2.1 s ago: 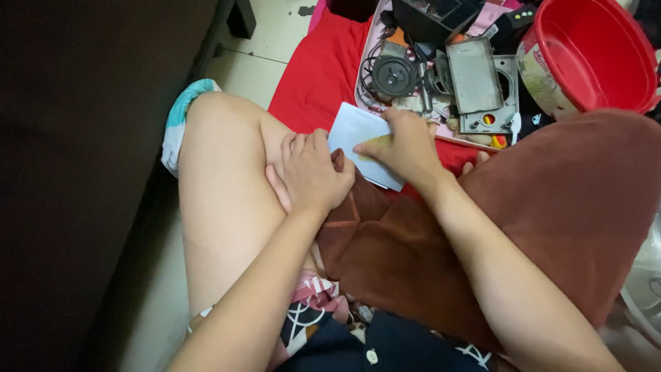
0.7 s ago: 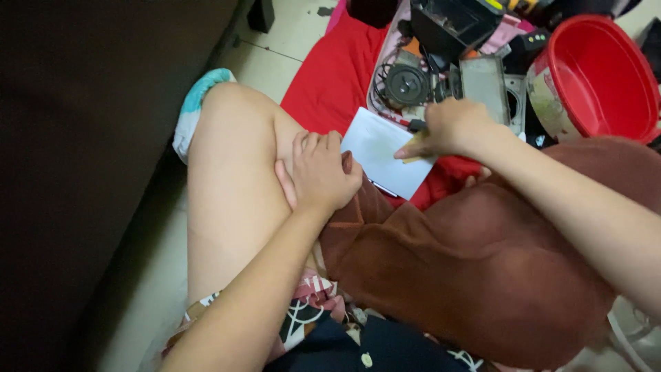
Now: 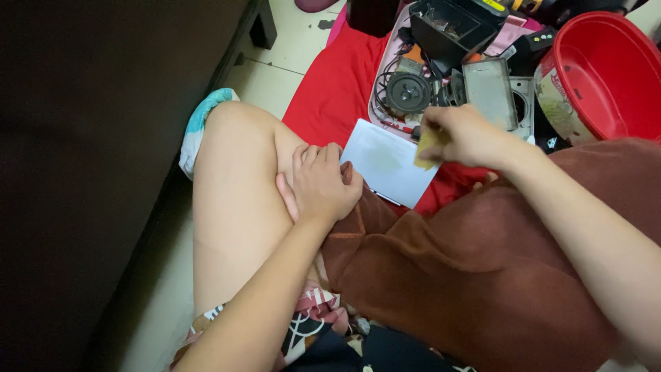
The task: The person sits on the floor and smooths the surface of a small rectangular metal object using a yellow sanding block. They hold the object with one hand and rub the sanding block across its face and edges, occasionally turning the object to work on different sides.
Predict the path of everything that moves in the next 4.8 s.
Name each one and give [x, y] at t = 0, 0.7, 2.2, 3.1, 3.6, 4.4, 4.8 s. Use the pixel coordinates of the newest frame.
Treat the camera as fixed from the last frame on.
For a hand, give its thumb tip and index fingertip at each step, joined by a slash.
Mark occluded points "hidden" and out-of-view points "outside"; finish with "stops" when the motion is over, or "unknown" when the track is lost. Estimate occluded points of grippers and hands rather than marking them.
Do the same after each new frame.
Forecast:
yellow sandpaper piece: [429, 147] [409, 159] [402, 145] [395, 153] [396, 160] [407, 141] [409, 138]
right hand: [425, 157]/[426, 134] [408, 168]/[405, 150] [402, 151]/[402, 136] [401, 159]/[398, 142] [406, 167]/[400, 148] [411, 145]/[410, 132] [415, 144]/[415, 128]

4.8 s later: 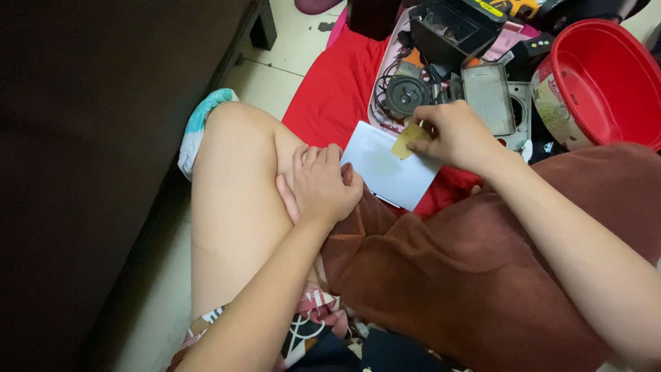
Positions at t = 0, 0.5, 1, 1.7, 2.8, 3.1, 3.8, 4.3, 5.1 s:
yellow sandpaper piece: [409, 141] [407, 148] [410, 159] [391, 143] [406, 146] [406, 157] [399, 164] [396, 175] [400, 168]
right hand: [415, 147]/[415, 131] [411, 155]/[411, 138] [417, 164]/[415, 148] [395, 148]/[398, 137] [411, 148]/[415, 140] [416, 161]/[420, 151] [408, 167]/[406, 156] [405, 179]/[406, 167] [407, 173]/[410, 163]

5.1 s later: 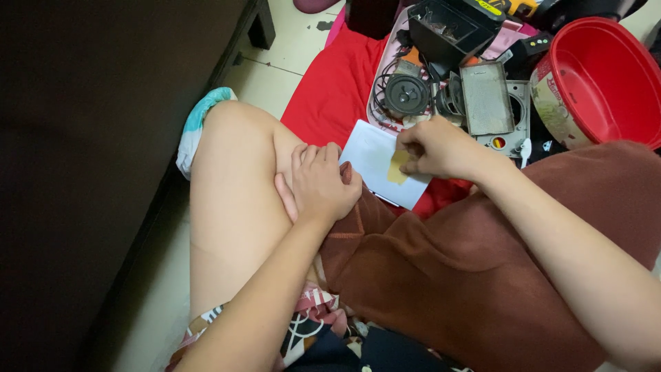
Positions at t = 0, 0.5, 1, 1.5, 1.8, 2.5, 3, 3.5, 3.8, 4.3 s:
yellow sandpaper piece: [400, 166] [395, 166] [390, 164] [391, 149] [391, 162] [403, 160] [408, 175] [400, 155] [397, 170] [404, 151]
right hand: [406, 171]/[409, 161] [404, 171]/[401, 159] [399, 170]/[396, 154] [399, 155]/[404, 142] [398, 167]/[401, 154] [411, 163]/[415, 154] [415, 180]/[421, 169] [409, 157]/[414, 148] [407, 172]/[409, 165] [411, 153]/[417, 146]

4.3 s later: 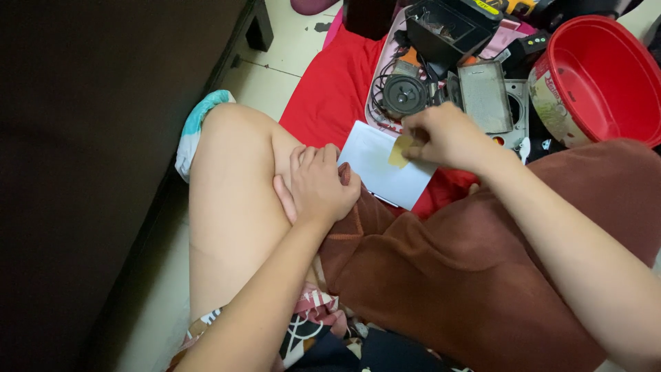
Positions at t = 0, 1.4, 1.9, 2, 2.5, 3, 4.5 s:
yellow sandpaper piece: [403, 150] [381, 169] [389, 170] [400, 165] [397, 167] [403, 145] [386, 136]
right hand: [410, 152]/[416, 145] [390, 170]/[390, 159] [401, 174]/[402, 163] [408, 170]/[411, 160] [407, 169]/[410, 163] [409, 152]/[412, 140] [385, 141]/[392, 148]

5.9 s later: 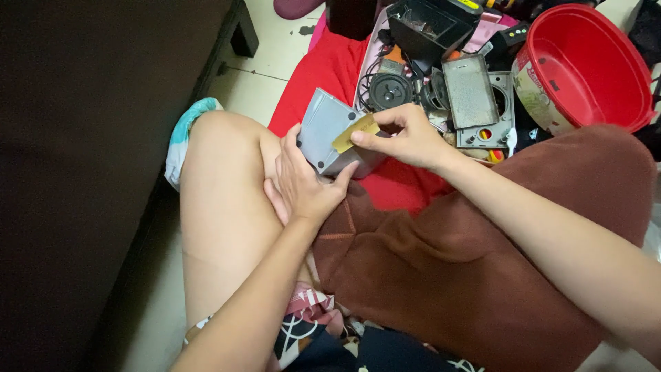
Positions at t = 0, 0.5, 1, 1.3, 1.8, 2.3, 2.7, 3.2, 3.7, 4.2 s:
small silver-white speaker casing: [336, 134] [341, 140] [375, 150] [375, 146] [378, 146] [377, 144] [378, 146] [379, 148] [374, 145] [373, 145]
yellow sandpaper piece: [355, 133] [352, 138] [367, 129] [372, 152] [372, 142] [377, 136] [377, 118] [373, 114] [351, 140] [361, 162]
left hand: [357, 168]/[299, 129] [362, 172]/[310, 136] [371, 189]/[335, 146] [373, 184]/[338, 147] stops
right hand: [349, 139]/[359, 143] [350, 150]/[364, 152] [356, 138]/[374, 144] [373, 157]/[381, 132] [371, 151]/[378, 105] [373, 141]/[373, 108] [376, 122]/[375, 106] [373, 118]/[377, 111] [356, 144]/[372, 116] [367, 167]/[369, 111]

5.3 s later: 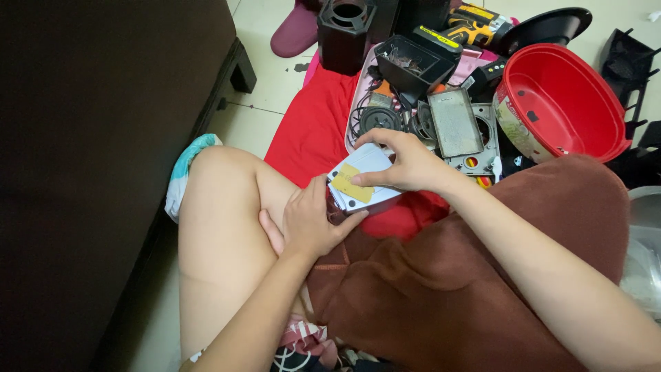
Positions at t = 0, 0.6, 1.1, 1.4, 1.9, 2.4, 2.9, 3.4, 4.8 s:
yellow sandpaper piece: [352, 183] [355, 170] [349, 178] [356, 163] [370, 166] [389, 175] [393, 181] [376, 178] [365, 148]
right hand: [357, 183]/[356, 150] [359, 171]/[357, 146] [353, 177]/[357, 149] [361, 164]/[356, 146] [374, 161]/[369, 143] [393, 171]/[387, 153] [392, 177]/[384, 161] [374, 176]/[369, 149] [361, 143]/[365, 147]

